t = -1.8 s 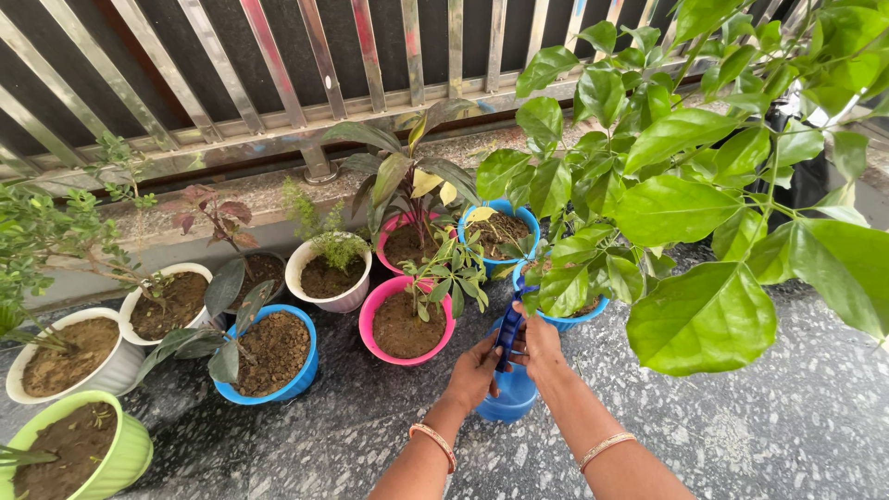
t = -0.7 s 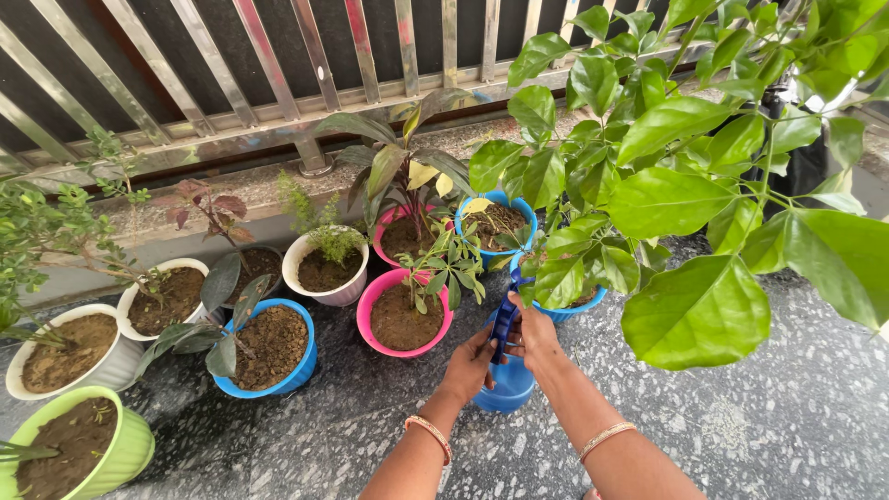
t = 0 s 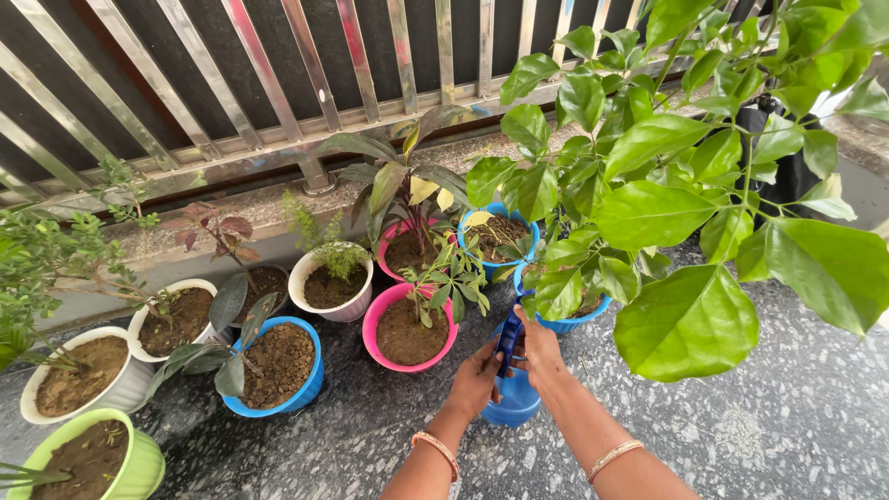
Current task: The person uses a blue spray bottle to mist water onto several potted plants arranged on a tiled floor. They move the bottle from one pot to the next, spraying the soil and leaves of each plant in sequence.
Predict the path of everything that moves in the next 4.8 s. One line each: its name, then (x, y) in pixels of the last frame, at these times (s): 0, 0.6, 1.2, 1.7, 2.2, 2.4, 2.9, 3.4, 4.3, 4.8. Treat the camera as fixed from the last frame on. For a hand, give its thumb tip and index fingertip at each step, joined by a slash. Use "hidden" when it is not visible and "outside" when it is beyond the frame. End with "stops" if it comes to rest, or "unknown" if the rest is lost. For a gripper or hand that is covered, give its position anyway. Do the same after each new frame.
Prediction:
left hand: (503, 355)/(504, 336) (501, 356)/(502, 337) (504, 355)/(505, 337) (504, 353)/(506, 334) (514, 358)/(515, 336) (515, 358)/(516, 336) (511, 354)/(511, 335) (514, 352)/(515, 334) (526, 349)/(528, 325) (533, 346)/(533, 321)
right hand: (518, 312)/(513, 329) (517, 316)/(511, 329) (518, 315)/(514, 328) (523, 313)/(514, 328) (540, 314)/(532, 332) (534, 317)/(527, 328) (531, 318)/(526, 329) (540, 311)/(533, 329) (556, 305)/(537, 318) (557, 305)/(542, 317)

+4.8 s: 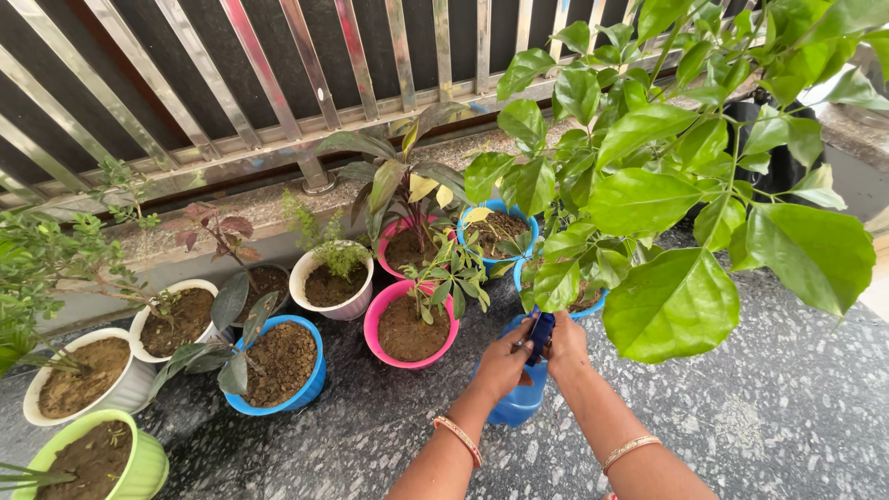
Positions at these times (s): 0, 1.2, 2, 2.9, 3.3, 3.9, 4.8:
blue spray bottle: (525, 378) (515, 336) (513, 328) (511, 325) (510, 326) (513, 326) (511, 319)
left hand: (532, 343)/(532, 318) (522, 351)/(504, 297) (524, 358)/(495, 299) (518, 370)/(501, 306) (516, 371)/(504, 307) (512, 374)/(505, 306) (526, 350)/(507, 285)
right hand: (556, 302)/(541, 314) (518, 271)/(510, 280) (502, 265)/(507, 257) (499, 287)/(509, 267) (496, 288)/(507, 262) (500, 287)/(510, 263) (502, 269)/(517, 247)

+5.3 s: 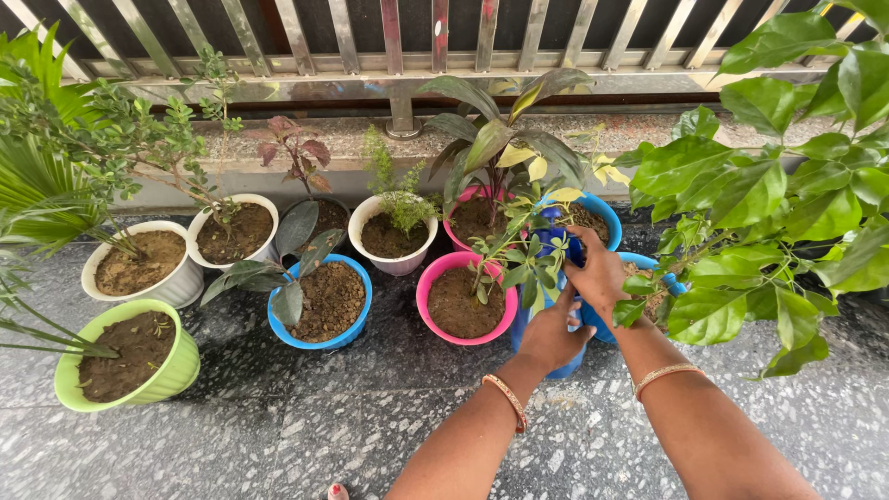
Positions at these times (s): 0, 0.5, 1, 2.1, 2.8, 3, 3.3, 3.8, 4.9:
blue spray bottle: (553, 300) (565, 334) (513, 407) (403, 312) (432, 280) (441, 275) (465, 270) (472, 273) (440, 285)
left hand: (592, 336)/(570, 273) (587, 327)/(570, 301) (527, 347)/(535, 342) (410, 222)/(413, 256) (451, 203)/(449, 229) (455, 189)/(457, 213) (468, 165)/(470, 204) (475, 183)/(479, 208) (450, 184)/(448, 227)
right hand: (563, 263)/(572, 228) (557, 280)/(571, 244) (519, 332)/(536, 303) (400, 329)/(402, 278) (459, 340)/(457, 301) (464, 297)/(463, 258) (489, 237)/(489, 201) (484, 232)/(494, 178) (500, 315)/(500, 333)

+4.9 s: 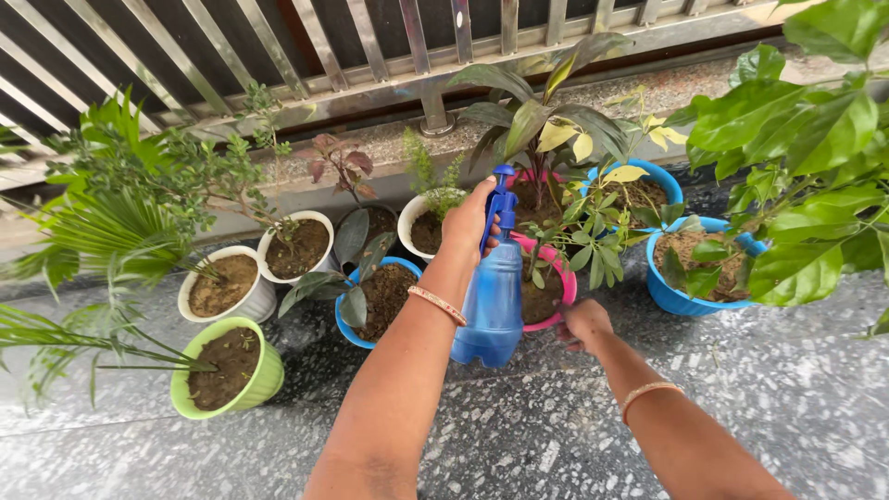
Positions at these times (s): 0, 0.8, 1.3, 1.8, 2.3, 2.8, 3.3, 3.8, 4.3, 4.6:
blue spray bottle: (493, 278) (491, 297) (476, 292) (477, 272) (484, 258) (483, 263) (483, 261) (486, 264) (482, 259) (472, 251)
left hand: (491, 176)/(494, 219) (486, 200)/(490, 240) (480, 200)/(482, 234) (493, 193)/(493, 212) (508, 185)/(506, 208) (511, 199)/(507, 221) (510, 199)/(508, 218) (513, 192)/(510, 220) (508, 180)/(514, 217) (507, 177)/(516, 224)
right hand: (556, 302)/(558, 320) (640, 345)/(633, 336) (504, 275)/(504, 222) (522, 231)/(510, 187) (517, 220)/(512, 186) (509, 229)/(512, 198) (509, 227)/(509, 201) (514, 228)/(513, 198) (518, 222)/(521, 192) (523, 225)/(523, 197)

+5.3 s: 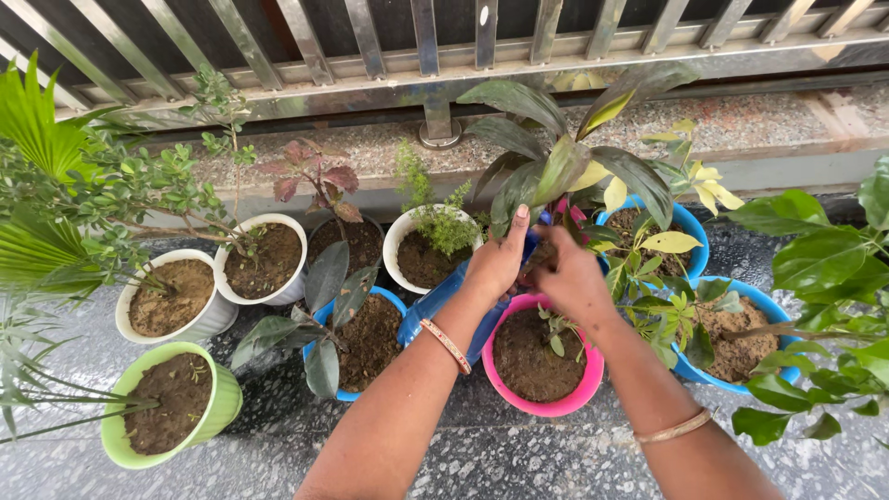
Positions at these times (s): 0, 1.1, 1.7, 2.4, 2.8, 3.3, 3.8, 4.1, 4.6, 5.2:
blue spray bottle: (472, 299) (467, 290) (468, 288) (463, 289) (456, 298) (451, 354) (461, 367) (472, 395) (471, 379) (466, 370)
left hand: (524, 208)/(511, 233) (527, 207)/(523, 261) (525, 208)/(524, 273) (532, 216)/(524, 261) (516, 234)/(509, 256) (453, 285)/(462, 288) (461, 316)/(460, 305) (470, 330)/(478, 318) (469, 321)/(469, 306) (465, 325)/(458, 304)
right hand: (538, 271)/(539, 230) (555, 258)/(542, 245) (560, 250)/(544, 242) (555, 258)/(542, 253) (529, 253)/(518, 223) (457, 320)/(456, 269) (457, 343)/(461, 292) (468, 365)/(473, 307) (464, 340)/(470, 292) (473, 330)/(467, 289)

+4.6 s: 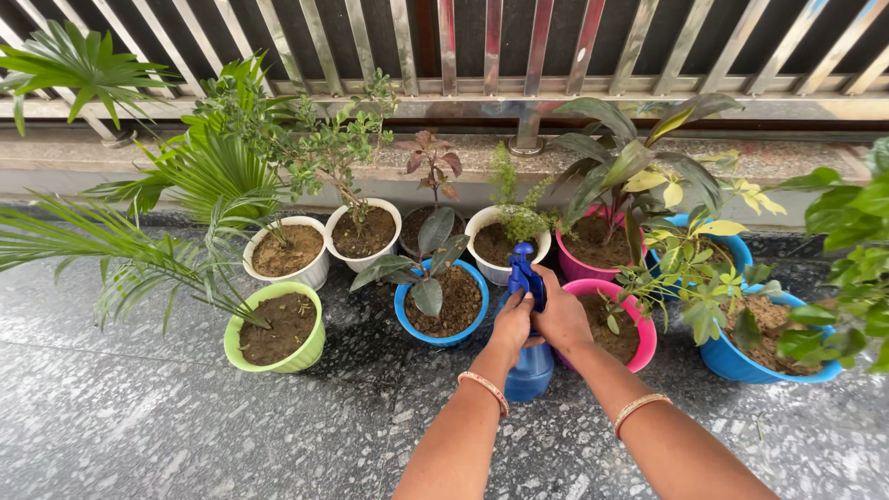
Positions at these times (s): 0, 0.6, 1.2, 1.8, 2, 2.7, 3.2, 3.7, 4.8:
blue spray bottle: (526, 342) (521, 338) (521, 337) (520, 336) (518, 336) (516, 325) (514, 327) stops
right hand: (528, 303)/(536, 265) (531, 302)/(529, 268) (524, 301)/(525, 274) (524, 303)/(526, 272) (523, 302)/(524, 271) (523, 288)/(525, 250) (519, 291)/(517, 255) (519, 294)/(517, 259) (517, 295)/(512, 267)

